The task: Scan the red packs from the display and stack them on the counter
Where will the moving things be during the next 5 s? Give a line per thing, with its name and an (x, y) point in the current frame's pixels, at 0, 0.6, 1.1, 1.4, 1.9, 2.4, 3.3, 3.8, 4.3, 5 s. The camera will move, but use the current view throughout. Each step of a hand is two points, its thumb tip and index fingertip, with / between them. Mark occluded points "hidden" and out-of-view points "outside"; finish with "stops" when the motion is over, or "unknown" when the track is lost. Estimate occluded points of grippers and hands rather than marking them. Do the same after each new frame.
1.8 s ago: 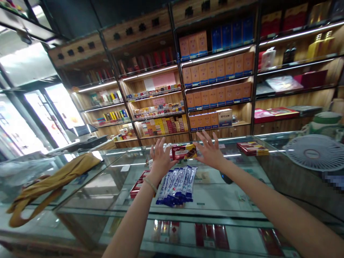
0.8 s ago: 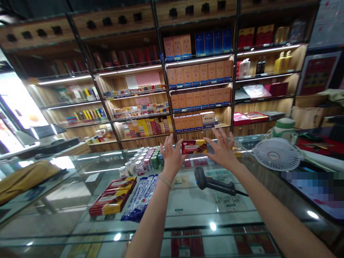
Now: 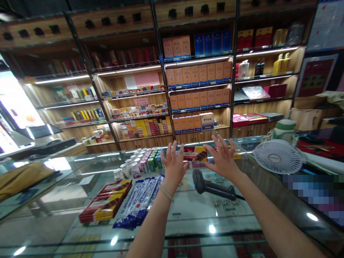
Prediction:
red and yellow pack: (194, 153) (193, 159) (197, 161) (205, 166) (198, 161) (200, 158) (195, 159) (190, 158) stops
black barcode scanner: (210, 186) (210, 186) (210, 186) (210, 186) (210, 186) (210, 186) (210, 186) (210, 186) (209, 184) (211, 178)
left hand: (187, 163)/(183, 145) (194, 165)/(191, 152) (195, 166)/(193, 151) (202, 172)/(202, 155) (199, 168)/(195, 152) (200, 170)/(189, 147) (192, 169)/(188, 152) (188, 168)/(184, 152) stops
right hand: (203, 161)/(205, 147) (199, 168)/(197, 152) (206, 165)/(202, 148) (203, 169)/(198, 153) (203, 165)/(202, 150) (205, 164)/(206, 151) (198, 166)/(198, 151) (203, 180)/(202, 160) (207, 193)/(206, 179) (212, 186)/(210, 176)

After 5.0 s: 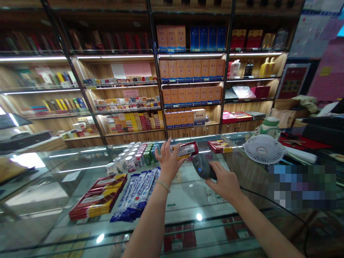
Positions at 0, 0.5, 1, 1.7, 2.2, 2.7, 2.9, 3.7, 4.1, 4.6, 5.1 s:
red and yellow pack: (187, 150) (186, 150) (187, 150) (187, 150) (188, 150) (189, 150) (189, 150) (193, 156) (196, 151) (196, 153) (194, 150)
black barcode scanner: (207, 169) (208, 170) (208, 168) (204, 174) (204, 174) (206, 177) stops
left hand: (184, 159)/(180, 145) (184, 158)/(180, 145) (184, 159)/(180, 145) (185, 159)/(180, 144) (185, 159)/(181, 145) (186, 159)/(181, 145) (185, 158)/(181, 144) (189, 161)/(187, 145) (190, 159)/(187, 145) (196, 156)/(191, 157) (183, 148)/(183, 152)
right hand: (209, 177)/(207, 167) (210, 177)/(208, 167) (209, 173)/(210, 167) (204, 178)/(205, 172) (200, 179)/(201, 164) (197, 155)/(196, 148) (198, 157)/(196, 147) (196, 163)/(191, 147) (197, 159)/(198, 143) (196, 160)/(195, 147) (199, 156)/(203, 142)

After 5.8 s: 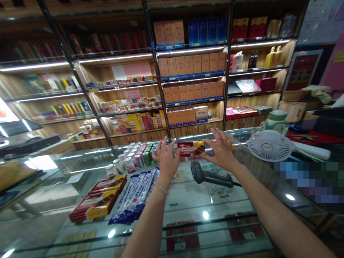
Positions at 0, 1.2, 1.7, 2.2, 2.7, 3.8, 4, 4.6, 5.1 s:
red and yellow pack: (191, 150) (197, 144) (215, 136) (222, 134) (222, 138) (222, 137) (222, 138) (223, 143) (223, 143)
left hand: (179, 148)/(176, 142) (187, 154)/(186, 140) (205, 143)/(204, 131) (214, 140)/(212, 131) (218, 145)/(214, 138) (218, 150)/(216, 141) (218, 151)/(216, 142) (219, 151)/(216, 139) (213, 147)/(210, 136)
right hand: (203, 155)/(204, 141) (210, 148)/(208, 134) (226, 140)/(224, 127) (233, 138)/(229, 127) (233, 143)/(229, 136) (231, 146)/(229, 140) (231, 147)/(230, 141) (230, 148)/(228, 139) (220, 149)/(218, 138)

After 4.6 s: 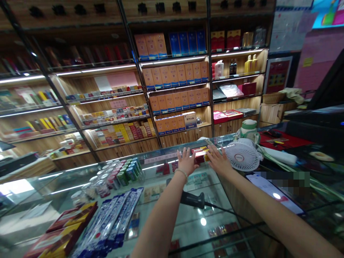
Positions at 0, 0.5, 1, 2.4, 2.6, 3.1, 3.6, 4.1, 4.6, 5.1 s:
red and yellow pack: outside outside outside outside outside outside outside outside (46, 255) (84, 218)
left hand: (198, 166)/(195, 153) (190, 163)/(188, 152) (174, 167)/(172, 156) (90, 217)/(92, 201) (74, 226)/(77, 210) (43, 255)/(53, 232) outside/(54, 239) outside/(47, 248) outside/(39, 242) (82, 229)/(73, 209)
right hand: (209, 161)/(206, 152) (199, 164)/(196, 153) (184, 166)/(182, 156) (108, 217)/(113, 199) (93, 226)/(101, 206) outside/(79, 227) outside/(74, 234) outside/(74, 241) (71, 256)/(79, 225) (107, 218)/(106, 198)

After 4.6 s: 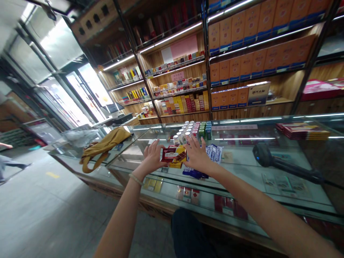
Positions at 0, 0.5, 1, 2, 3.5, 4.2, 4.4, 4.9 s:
red and yellow pack: (174, 155) (195, 142) (229, 130) (263, 118) (283, 130) (280, 129) (274, 126) (272, 123)
left hand: (167, 164)/(164, 149) (185, 150)/(180, 136) (214, 139)/(208, 124) (239, 128)/(238, 115) (267, 139)/(270, 121) (270, 138)/(267, 121) (268, 139)/(259, 120) (259, 134)/(242, 112)
right hand: (184, 161)/(183, 147) (204, 148)/(202, 135) (236, 136)/(235, 123) (269, 126)/(270, 113) (264, 136)/(265, 117) (266, 137)/(267, 120) (269, 134)/(272, 119) (268, 134)/(275, 120)

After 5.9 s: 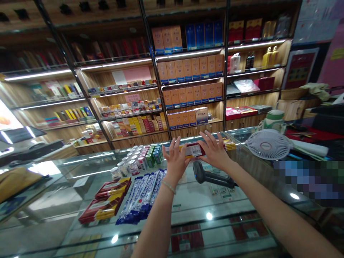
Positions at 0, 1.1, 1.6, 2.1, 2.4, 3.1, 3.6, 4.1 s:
red and yellow pack: (193, 150) (189, 151) stops
black barcode scanner: (210, 176) (205, 175) (207, 167) (208, 170) (208, 169) (206, 172) (206, 177) (210, 179)
right hand: (199, 155)/(198, 143) (207, 182)/(207, 172) (211, 175)/(209, 165) (208, 178)/(210, 170) (209, 176)/(209, 168) (209, 179)/(207, 171) (206, 187)/(205, 173) (200, 156)/(197, 142)

